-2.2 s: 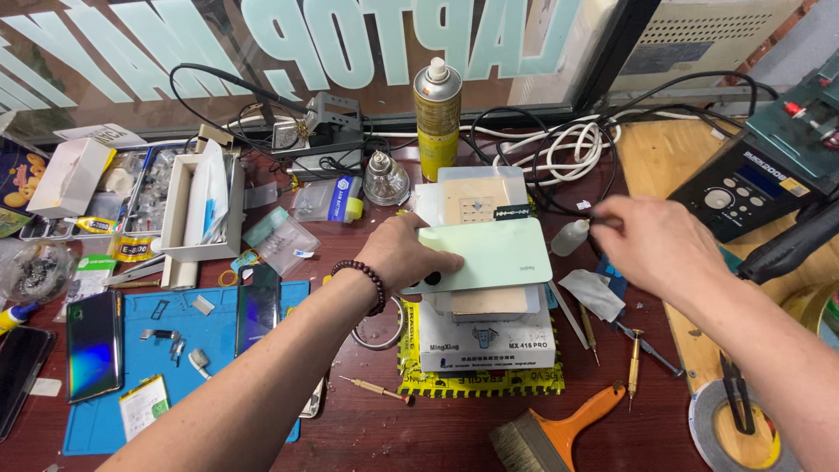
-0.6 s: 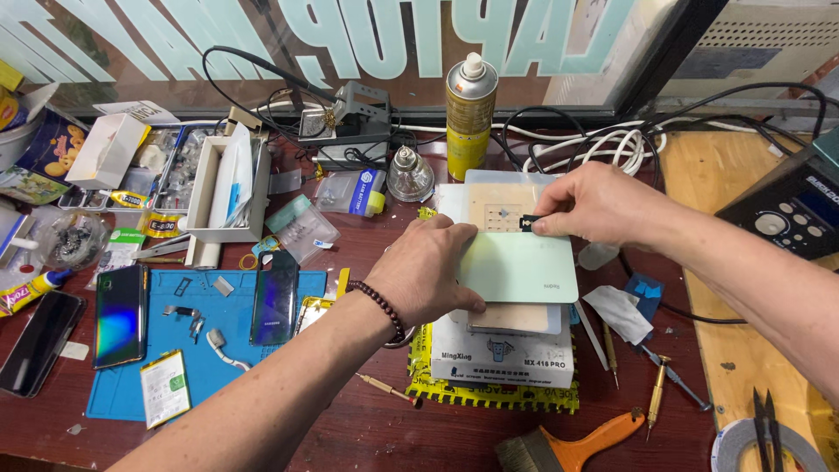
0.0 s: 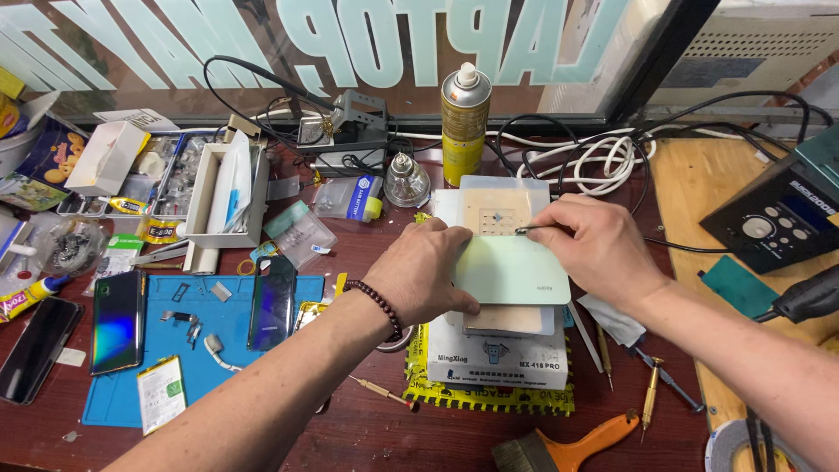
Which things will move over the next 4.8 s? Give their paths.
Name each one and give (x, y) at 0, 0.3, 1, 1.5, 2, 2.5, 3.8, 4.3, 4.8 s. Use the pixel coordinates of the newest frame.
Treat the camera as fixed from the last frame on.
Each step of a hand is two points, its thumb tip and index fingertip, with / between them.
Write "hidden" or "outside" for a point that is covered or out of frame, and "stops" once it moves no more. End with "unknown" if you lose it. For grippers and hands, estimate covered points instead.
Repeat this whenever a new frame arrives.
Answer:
mint green smartphone: (499, 270) (499, 269) (500, 270) (500, 270) (492, 265) (470, 303) stops
dark razor blade: (527, 231) (523, 222) (511, 227) (513, 221) (591, 210) (522, 221) (522, 230) stops
left hand: (472, 315)/(471, 244) (471, 313)/(464, 245) (475, 314)/(464, 250) (474, 317)/(466, 241) (480, 263)/(474, 249) (464, 295)/(467, 287) (461, 292)/(455, 297) stops
right hand: (538, 233)/(538, 224) (532, 228)/(533, 219) (516, 230)/(520, 223) (527, 226)/(529, 219) (594, 214)/(592, 221) (529, 232)/(531, 220) (530, 237)/(530, 227) (526, 235)/(527, 227) (524, 240)/(525, 233)

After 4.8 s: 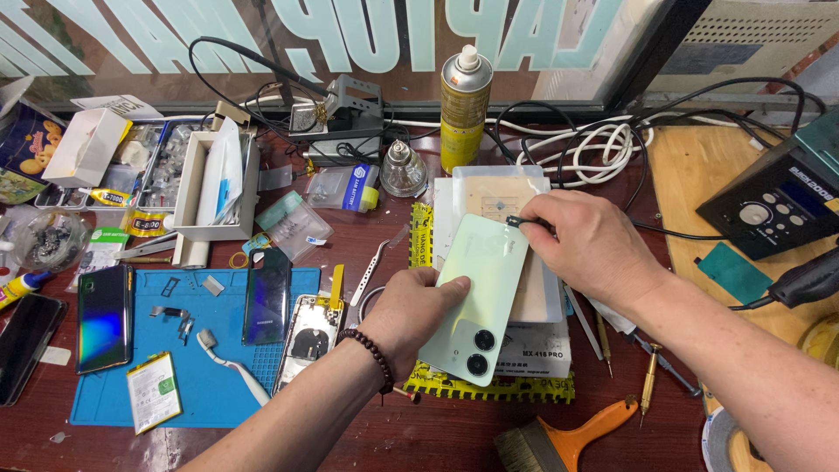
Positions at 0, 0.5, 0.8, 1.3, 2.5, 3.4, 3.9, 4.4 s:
dark razor blade: (519, 220) (517, 214) (529, 221) (526, 220) (508, 215) (502, 215) stops
left hand: (464, 281)/(460, 288) (466, 281)/(461, 288) (467, 282)/(460, 289) (466, 282)/(461, 290) (470, 282)/(441, 257) (469, 283)/(448, 228) (486, 308)/(450, 236) (476, 295)/(445, 231)
right hand: (527, 229)/(529, 221) (525, 223)/(527, 213) (539, 231)/(538, 218) (534, 227)/(534, 222) (516, 226)/(515, 208) (508, 228)/(515, 206) (509, 220)/(513, 216) (625, 192)/(624, 175)

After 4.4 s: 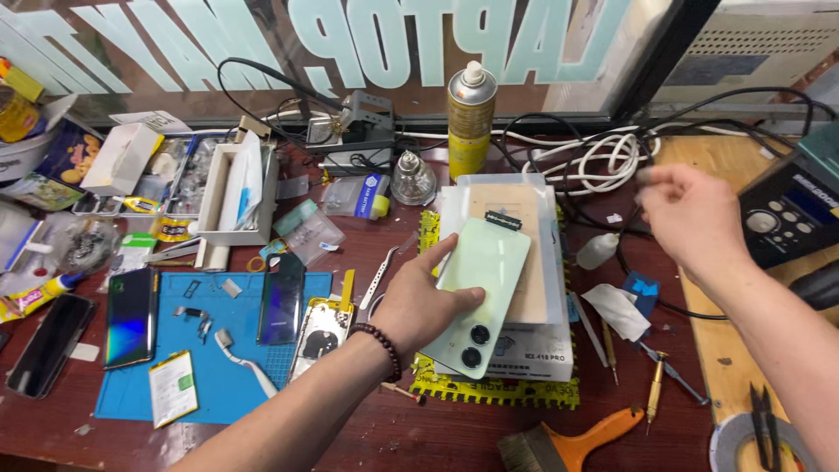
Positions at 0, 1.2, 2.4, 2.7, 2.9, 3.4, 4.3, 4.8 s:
small translucent squeeze bottle: (596, 252) (572, 237) (599, 247) stops
left hand: (483, 298)/(454, 236) (474, 287)/(466, 234) (507, 325)/(451, 229) (513, 330)/(449, 226) (510, 330)/(445, 227) stops
right hand: (634, 199)/(633, 183) (567, 253)/(575, 224) (633, 251)/(652, 207) (537, 223)/(541, 208) (509, 228)/(515, 214) (509, 225)/(516, 220) stops

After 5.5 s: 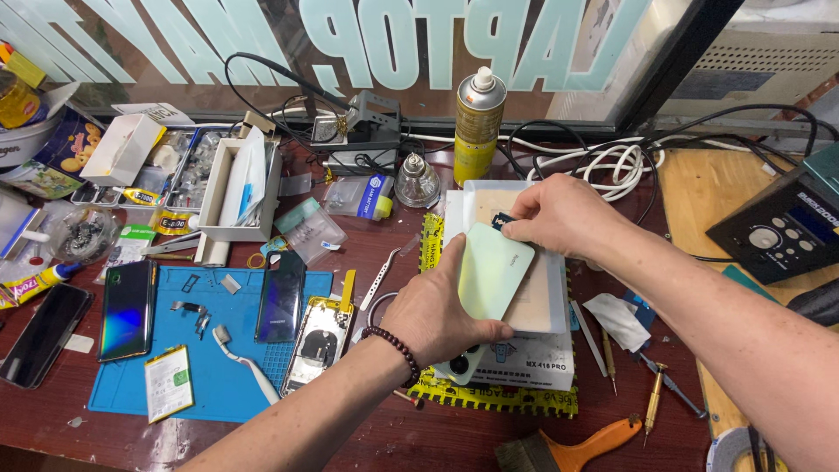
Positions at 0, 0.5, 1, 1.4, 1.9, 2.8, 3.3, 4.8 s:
mint green smartphone: (484, 300) (484, 300) (483, 300) (483, 300) (480, 297) (495, 283) (503, 274) (491, 280)
dark razor blade: (506, 223) (506, 225) (505, 224) (506, 222) (519, 207) stops
small clear plastic card: hidden hidden hidden hidden hidden (547, 165) (554, 165) (509, 193)
left hand: (505, 341)/(453, 233) (507, 341)/(454, 232) (505, 341)/(454, 232) (504, 341)/(457, 232) (503, 333)/(452, 231) (505, 284)/(461, 225) (518, 285)/(472, 225) (495, 195)/(479, 197)
right hand: (511, 235)/(518, 230) (518, 234)/(521, 230) (511, 234)/(516, 228) (509, 236)/(517, 235) (574, 185)/(577, 190) (545, 170)/(543, 161) (557, 177)/(563, 161) (529, 199)/(527, 189)

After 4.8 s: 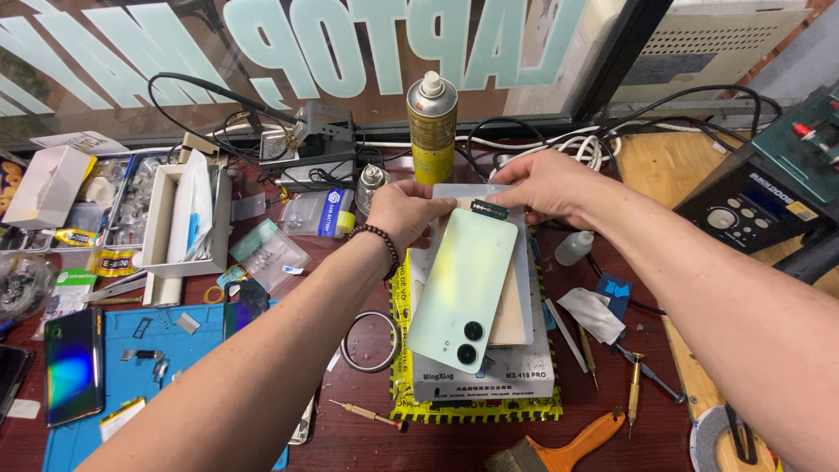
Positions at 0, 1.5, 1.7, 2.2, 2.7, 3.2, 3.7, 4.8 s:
mint green smartphone: (463, 288) (440, 322) (440, 319) (458, 318) (466, 317) stops
dark razor blade: (489, 210) (489, 210) (489, 210) (477, 243) (477, 238) (478, 239) (477, 235) (484, 234)
small clear plastic card: (472, 197) (444, 193) (442, 193) hidden hidden hidden hidden hidden
left hand: (457, 201)/(442, 204) (437, 315)/(420, 308) (439, 311)/(425, 302) (457, 305)/(437, 265) (503, 348)/(425, 244) (499, 348)/(425, 245) (500, 348)/(426, 246) (492, 338)/(424, 241)
right hand: (492, 202)/(490, 190) (472, 224)/(460, 205) (473, 221)/(455, 199) (491, 239)/(493, 228) (484, 237)/(491, 231) (481, 236)/(486, 229) (482, 243)/(492, 239) (607, 233)/(601, 206)

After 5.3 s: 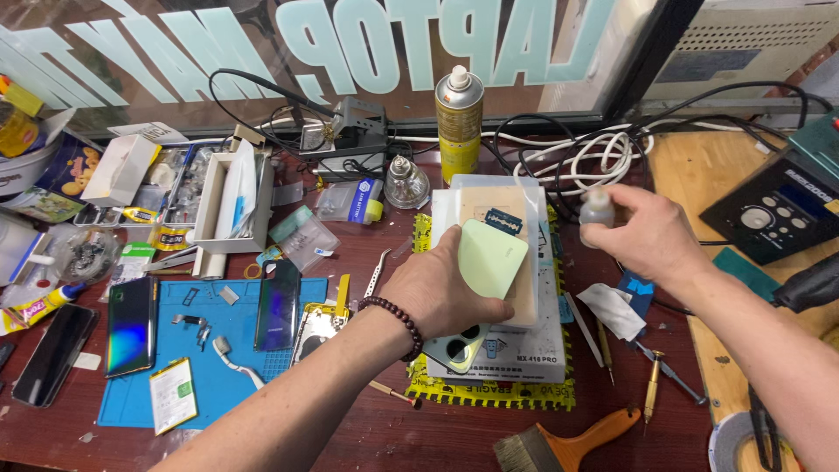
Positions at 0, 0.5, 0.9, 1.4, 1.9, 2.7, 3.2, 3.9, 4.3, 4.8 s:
small translucent squeeze bottle: (596, 216) (565, 229) (561, 229) (607, 207) (587, 236) stops
right hand: (587, 233)/(591, 203) (561, 245)/(554, 208) (558, 246)/(550, 212) (602, 212)/(612, 188) (647, 215)/(653, 187) (509, 226)/(512, 218) (506, 227)/(511, 219) (508, 230)/(515, 219) (488, 203)/(499, 173) (497, 208)/(480, 184)

